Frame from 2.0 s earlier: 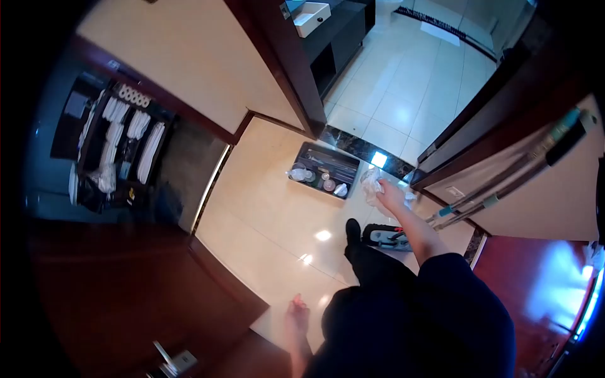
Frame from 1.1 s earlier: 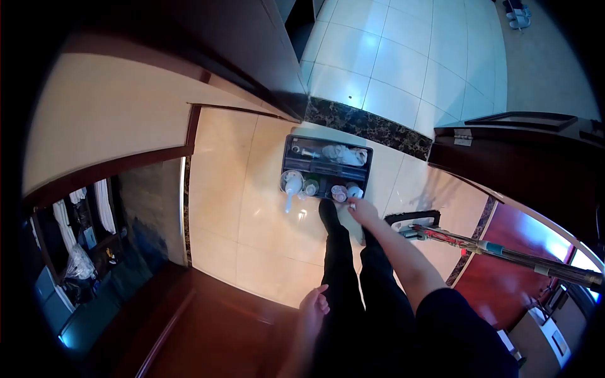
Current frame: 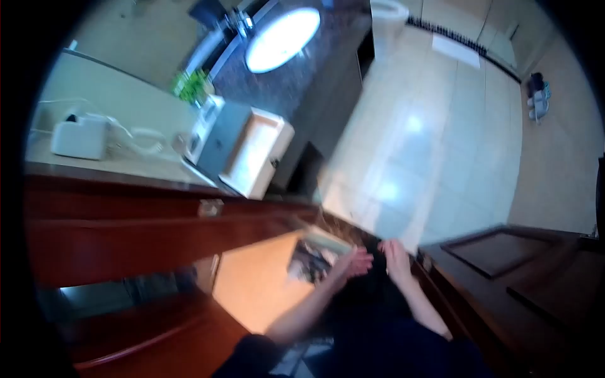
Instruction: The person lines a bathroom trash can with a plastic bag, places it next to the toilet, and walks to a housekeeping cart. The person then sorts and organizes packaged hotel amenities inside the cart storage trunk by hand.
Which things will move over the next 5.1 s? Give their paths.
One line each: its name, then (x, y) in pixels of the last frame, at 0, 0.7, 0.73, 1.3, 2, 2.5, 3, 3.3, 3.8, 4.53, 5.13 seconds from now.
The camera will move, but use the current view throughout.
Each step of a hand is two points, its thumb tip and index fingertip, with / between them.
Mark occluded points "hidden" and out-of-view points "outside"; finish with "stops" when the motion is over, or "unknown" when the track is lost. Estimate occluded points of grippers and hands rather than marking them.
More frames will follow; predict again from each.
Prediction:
gray plastic trash can: hidden hidden hidden outside outside outside outside outside outside (422, 34) (416, 61)
black plastic trash bag: hidden hidden hidden hidden hidden hidden hidden hidden hidden (435, 30) (420, 40)
left hand: (354, 247)/(366, 250) (373, 224)/(371, 230) (371, 214)/(369, 220) unknown
right hand: (386, 244)/(384, 247) (393, 205)/(395, 204) (393, 202)/(395, 201) (421, 116)/(424, 116) (423, 72)/(424, 73) outside outside outside outside (431, 25)/(433, 25) (424, 53)/(424, 52)

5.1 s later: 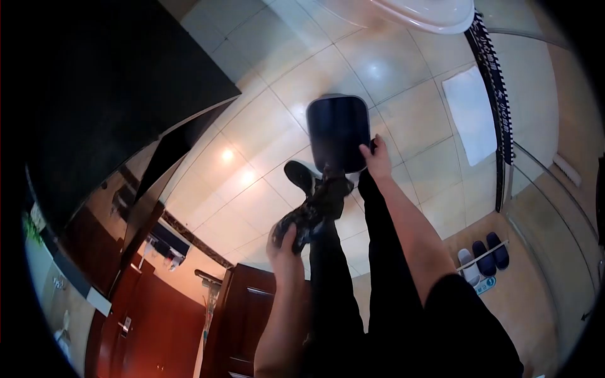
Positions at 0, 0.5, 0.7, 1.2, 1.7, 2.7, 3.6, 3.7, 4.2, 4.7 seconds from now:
black plastic trash bag: (312, 213) (350, 170) (366, 182) (390, 217) (391, 209) (453, 222) (563, 329) (566, 328) hidden hidden
left hand: (290, 228)/(287, 221) (336, 272)/(334, 265) (339, 267)/(338, 261) (388, 231)/(386, 219) (384, 233)/(383, 220) (317, 348)/(316, 333) (522, 338)/(528, 311) (505, 336)/(509, 308) outside unknown
right hand: (364, 147)/(376, 135) (371, 209)/(365, 207) (382, 218)/(377, 217) (381, 249)/(387, 228) (385, 239)/(392, 238) (511, 217)/(501, 206) (571, 321)/(576, 315) (573, 322)/(578, 315) unknown

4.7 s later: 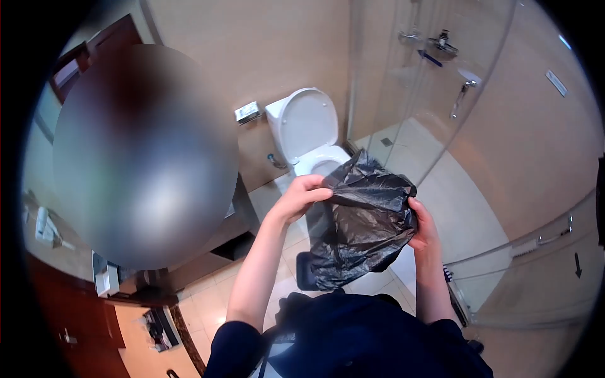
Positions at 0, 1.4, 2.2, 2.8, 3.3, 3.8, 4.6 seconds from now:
black plastic trash bag: (361, 219) (309, 214) (321, 241) (316, 285) (316, 293) (312, 292) (312, 275)
left hand: (328, 194)/(331, 181) (294, 173)/(287, 173) (283, 236)/(286, 235) (271, 280)/(273, 279) (285, 285)/(285, 290) (273, 298)/(274, 294) (314, 280)/(313, 278)
right hand: (410, 199)/(396, 194) (335, 202)/(343, 199) (358, 222)/(352, 226) (362, 279)/(361, 280) (347, 291)/(348, 291) (353, 302)/(352, 300) (317, 284)/(316, 277)

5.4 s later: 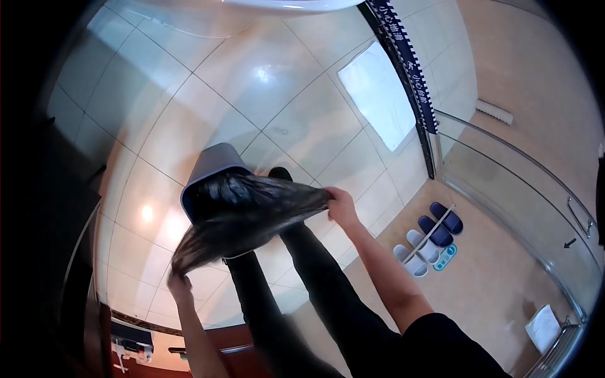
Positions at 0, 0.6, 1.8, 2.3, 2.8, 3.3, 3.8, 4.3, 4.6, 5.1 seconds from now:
gray plastic trash can: (217, 189) (217, 189) (217, 189) (217, 189) (227, 211) (191, 221) (203, 225) (250, 204) (233, 228) (217, 229)
black plastic trash bag: (246, 215) (224, 189) (224, 205) (235, 214) (231, 206) (193, 202) (206, 205) (280, 189) (190, 227) (229, 252)
left hand: (178, 272)/(180, 261) (162, 175)/(167, 175) (178, 215)/(174, 214) (230, 264)/(231, 255) (262, 246)/(260, 244) (224, 213)/(234, 202) (230, 331)/(234, 327) (217, 309)/(209, 291) (224, 254)/(230, 236) (217, 240)/(214, 231)
right hand: (326, 203)/(316, 191) (257, 132)/(255, 135) (253, 162)/(253, 171) (281, 227)/(276, 217) (252, 249)/(250, 238) (242, 254)/(242, 255) (226, 257)/(220, 259) (267, 251)/(266, 243) (237, 247)/(229, 239) (222, 223)/(218, 209)

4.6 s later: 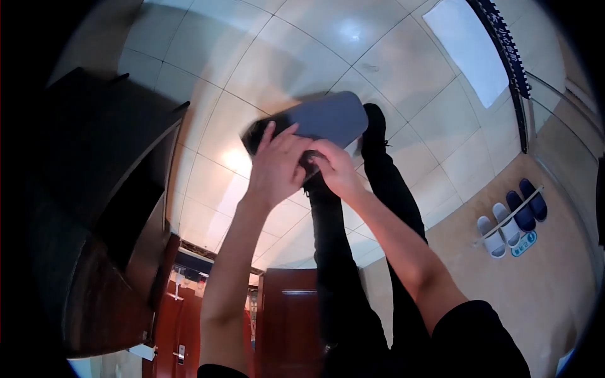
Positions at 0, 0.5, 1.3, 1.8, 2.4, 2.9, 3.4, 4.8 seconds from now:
gray plastic trash can: (312, 130) (298, 142) (313, 130) (312, 148) (257, 71) (155, 14) (123, 4) hidden
black plastic trash bag: (269, 140) (309, 174) (323, 138) (324, 180) (258, 71) (155, 14) (123, 4) hidden
left hand: (301, 163)/(310, 143) (296, 155)/(295, 145) (322, 120)/(312, 119) (241, 221)/(247, 206) unknown
right hand: (316, 160)/(308, 150) (304, 138)/(302, 126) (336, 102)/(340, 92) (386, 163)/(384, 157) (341, 76)/(354, 84) unknown

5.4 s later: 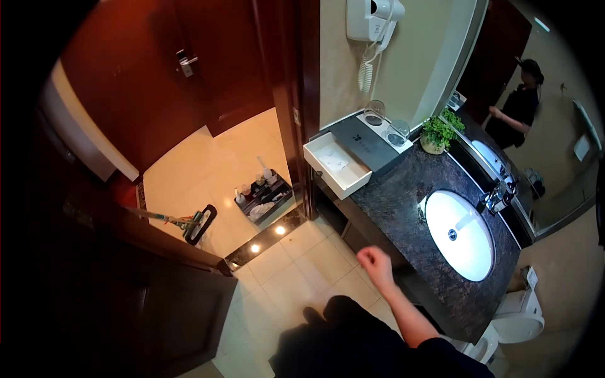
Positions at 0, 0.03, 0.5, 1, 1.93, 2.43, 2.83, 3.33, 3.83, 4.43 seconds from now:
green lanyard: hidden hidden hidden hidden hidden hidden (381, 12) (381, 12) (381, 12) (391, 20)
left hand: (273, 364)/(276, 366) (268, 361)/(270, 363) (225, 287)/(231, 288) (218, 227)/(221, 228) (192, 138)/(194, 140) unknown
right hand: (361, 255)/(363, 255) (360, 241)/(361, 242) (331, 160)/(336, 151) (335, 158)/(345, 150) (263, 147)/(266, 146) unknown

